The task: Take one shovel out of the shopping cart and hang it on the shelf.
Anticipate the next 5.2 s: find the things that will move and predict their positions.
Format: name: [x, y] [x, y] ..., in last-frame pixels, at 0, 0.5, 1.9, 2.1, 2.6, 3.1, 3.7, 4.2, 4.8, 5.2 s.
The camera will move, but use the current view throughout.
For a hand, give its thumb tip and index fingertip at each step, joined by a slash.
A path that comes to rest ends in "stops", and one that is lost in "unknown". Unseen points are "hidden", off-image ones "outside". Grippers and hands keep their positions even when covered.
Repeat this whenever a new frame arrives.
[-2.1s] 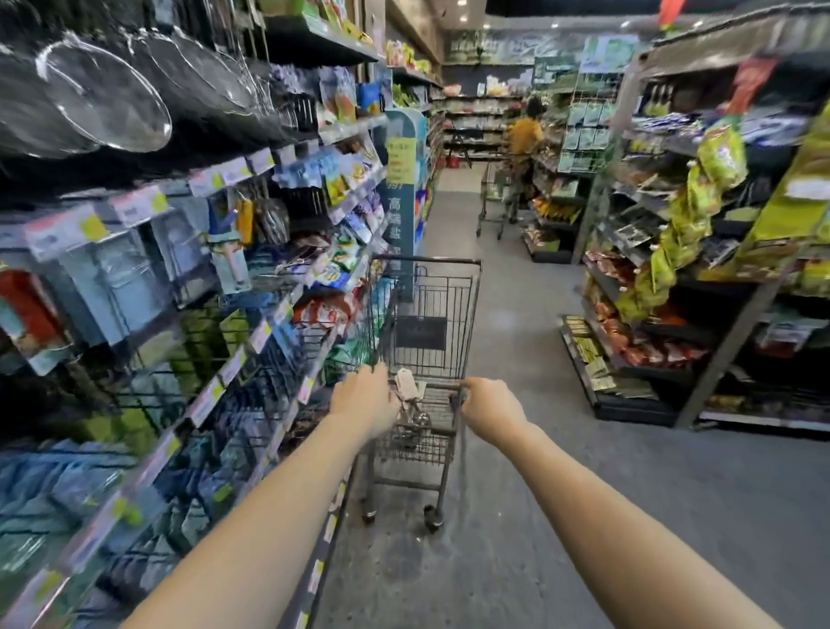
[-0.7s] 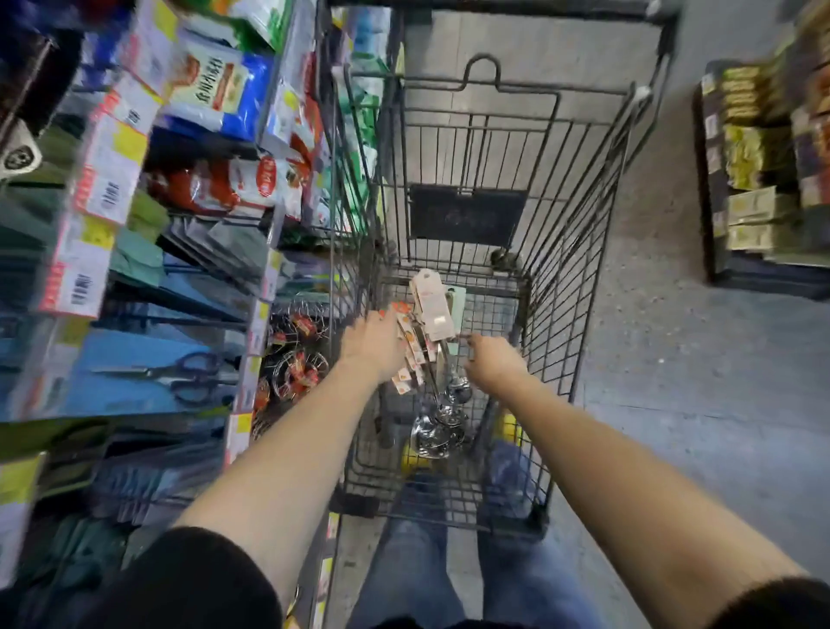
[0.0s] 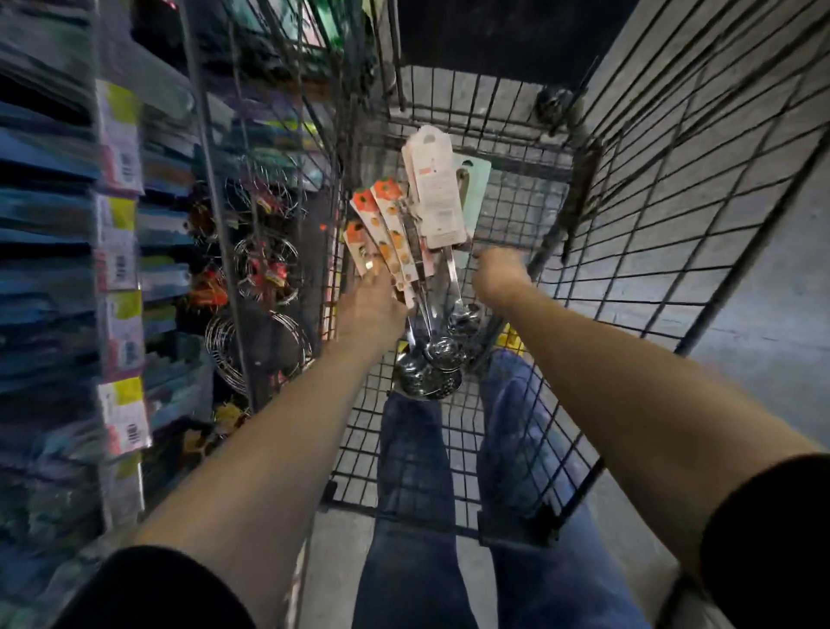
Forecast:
steel shovel spatula with wooden handle on mint card: [466, 233] [466, 234] [484, 198] [495, 237] [455, 283] [399, 278] [376, 288] [384, 292] [366, 291] [367, 289]
steel colander ladle on orange-and-white card: [446, 243] [446, 243] [446, 243] [446, 243] [446, 243] [446, 243] [450, 231] [453, 238] [461, 233] [461, 233]
steel colander ladle on orange-and-white card: hidden hidden hidden hidden hidden hidden [445, 234] [465, 235] [488, 237] [488, 237]
left hand: [395, 300]/[387, 270] [387, 312]/[386, 294] [383, 308]/[377, 289] [384, 312]/[378, 297] [428, 311]/[425, 299] [406, 305]/[410, 302] [388, 317]/[390, 312] [393, 319]/[398, 311] [375, 320]/[374, 309] [377, 319]/[374, 310]
right hand: [490, 271]/[477, 260] [448, 257]/[460, 251] [474, 197]/[477, 168] [486, 209]/[485, 186] [449, 268]/[445, 251] [416, 260]/[411, 243] [470, 284]/[469, 280] [459, 287]/[455, 287] [417, 275]/[437, 254] [409, 299]/[433, 274]

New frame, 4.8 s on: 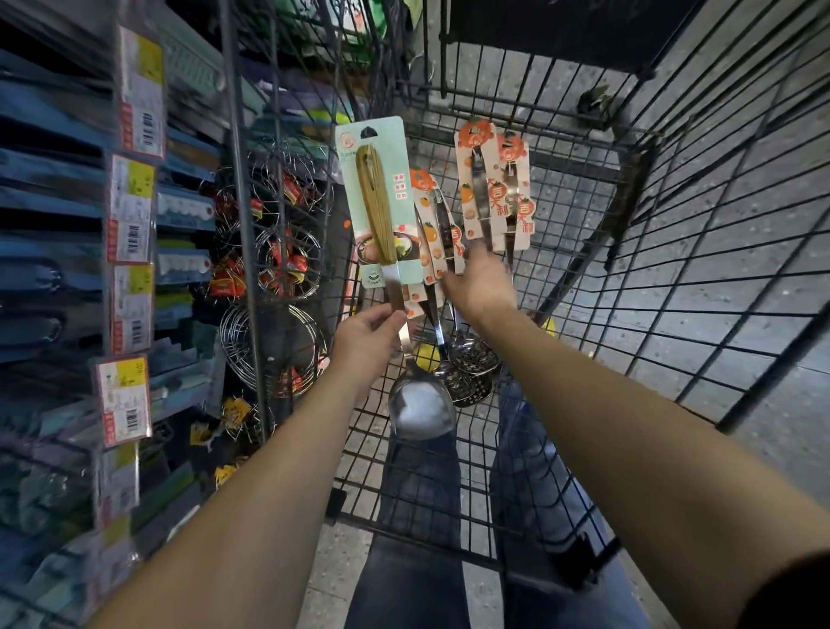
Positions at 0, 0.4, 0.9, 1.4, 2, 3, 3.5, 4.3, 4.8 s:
steel shovel spatula with wooden handle on mint card: [393, 285] [393, 283] [393, 289] [399, 298] [452, 325] hidden hidden hidden hidden
bunch of steel ladles on orange-print cards: [440, 292] [441, 286] [473, 279] [469, 282] [469, 282] [469, 282] hidden hidden hidden
left hand: [400, 317]/[399, 306] [401, 317]/[399, 308] [400, 319]/[392, 310] [404, 325]/[404, 318] [447, 363]/[445, 345] unknown
right hand: [447, 273]/[469, 252] [435, 299]/[463, 274] [475, 283]/[495, 270] [500, 302]/[507, 270] [471, 341]/[454, 308] unknown

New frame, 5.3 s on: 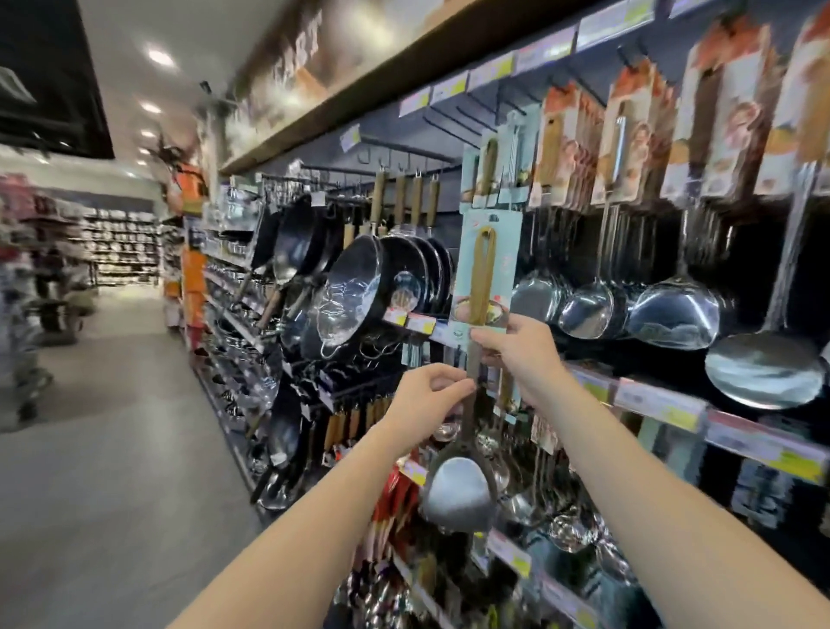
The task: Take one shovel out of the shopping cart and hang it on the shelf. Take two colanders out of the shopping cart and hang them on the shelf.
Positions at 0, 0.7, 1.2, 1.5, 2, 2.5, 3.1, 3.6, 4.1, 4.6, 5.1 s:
steel shovel spatula with wooden handle on mint card: [475, 359] [411, 259] [428, 223] [438, 207] [448, 215] [460, 217] [445, 215] hidden hidden hidden hidden
left hand: [470, 382]/[469, 381] [414, 287]/[416, 277] [433, 243]/[438, 234] [443, 222]/[447, 213] [454, 227]/[457, 218] [474, 235]/[469, 227] [495, 238]/[508, 228] [708, 392]/[749, 364] unknown
right hand: [473, 333]/[462, 318] [418, 245]/[431, 228] [437, 204]/[446, 182] [444, 186]/[454, 164] [459, 192]/[464, 176] [474, 222]/[483, 209] [530, 235]/[538, 219] [789, 440]/outside unknown

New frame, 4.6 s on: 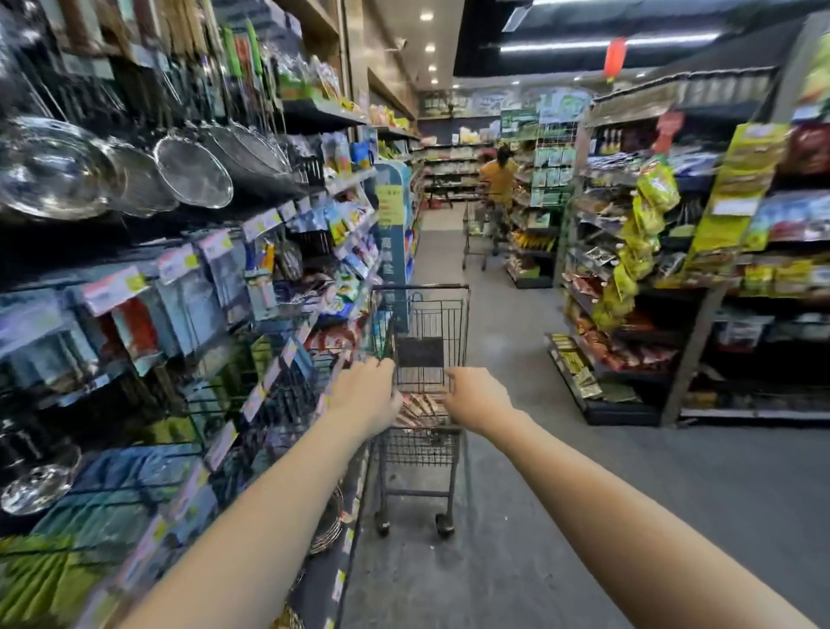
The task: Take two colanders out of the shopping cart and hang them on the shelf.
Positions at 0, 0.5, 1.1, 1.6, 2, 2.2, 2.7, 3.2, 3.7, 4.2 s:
steel colander ladle on orange-and-white card: hidden [424, 416] [424, 416] [424, 416] [424, 416] [424, 416] [424, 416] [422, 411] [404, 373] [381, 329]
steel colander ladle on orange-and-white card: hidden hidden [432, 413] [432, 413] [432, 413] [432, 413] [432, 413] [432, 403] [425, 361] [401, 316]
left hand: [398, 384]/[388, 371] [424, 363]/[415, 358] [410, 362]/[403, 362] [408, 373]/[402, 374] [409, 383]/[406, 388] [415, 389]/[412, 393] [426, 404]/[422, 409] [425, 405]/[426, 406] [407, 368]/[405, 372] [386, 328]/[383, 331]
right hand: [450, 391]/[445, 380] [456, 366]/[454, 366] [447, 360]/[443, 362] [437, 375]/[435, 378] [441, 381]/[440, 385] [438, 389]/[437, 393] [427, 406]/[432, 408] [429, 403]/[428, 401] [421, 359]/[423, 361] [401, 316]/[400, 316]

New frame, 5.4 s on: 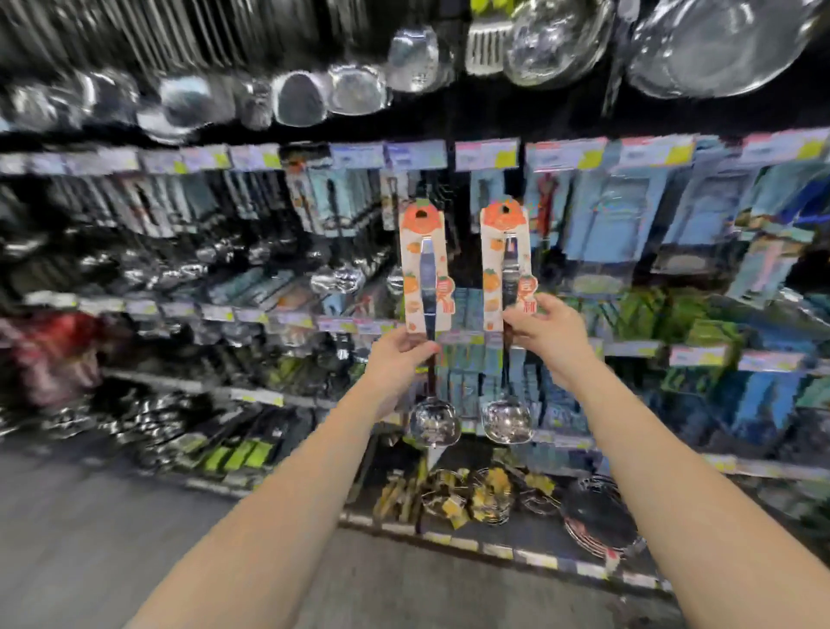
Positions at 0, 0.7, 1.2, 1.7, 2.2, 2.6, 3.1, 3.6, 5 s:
steel colander ladle on orange-and-white card: [429, 324] [182, 328] [197, 293] [218, 274] [222, 268] [224, 265] [230, 261] [247, 255] [259, 245]
steel colander ladle on orange-and-white card: [507, 322] [234, 314] [231, 277] [235, 258] [224, 250] [231, 245] [255, 240] [284, 231] hidden
left hand: [435, 346]/[432, 342] [169, 343]/[171, 337] [183, 300]/[186, 298] [196, 277]/[200, 276] [196, 272]/[202, 270] [198, 267]/[206, 266] [205, 264]/[212, 261] [223, 258]/[229, 256] [241, 255]/[244, 250]
right hand: [500, 312]/[516, 303] [222, 308]/[226, 297] [218, 268]/[228, 261] [219, 247]/[246, 238] [215, 243]/[223, 235] [222, 239]/[230, 232] [241, 231]/[268, 223] [265, 229]/[290, 232] [229, 210]/[223, 195]

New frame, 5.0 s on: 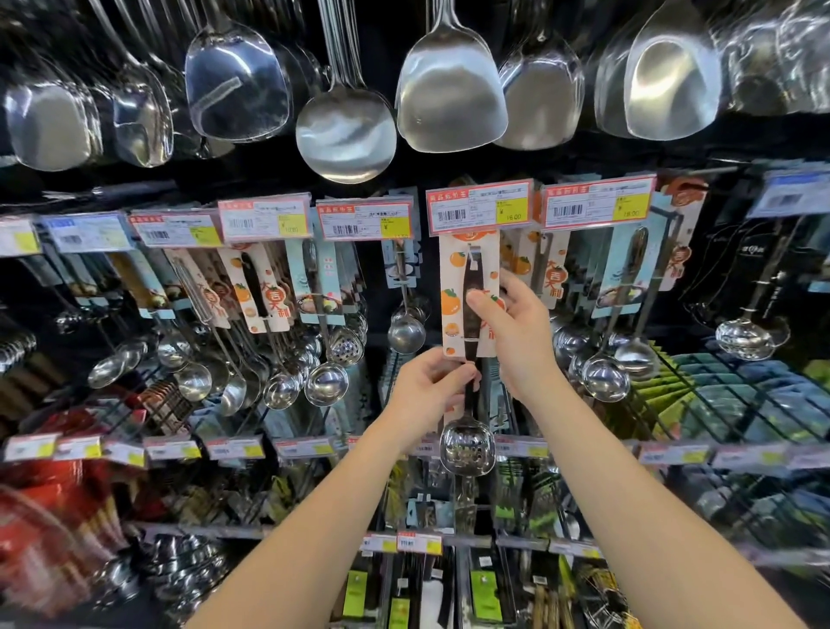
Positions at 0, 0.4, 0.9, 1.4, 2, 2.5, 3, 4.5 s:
steel colander ladle on orange-and-white card: [471, 341] [468, 340] [464, 315] [460, 273] [460, 273] hidden hidden hidden
left hand: [469, 368]/[473, 360] [465, 363]/[469, 360] [465, 329]/[466, 329] [457, 353]/[451, 347] [639, 457]/[631, 437] outside outside outside
right hand: [470, 297]/[471, 273] [469, 292]/[482, 279] [469, 285]/[485, 264] [481, 331]/[489, 320] [780, 521]/[768, 466] outside unknown

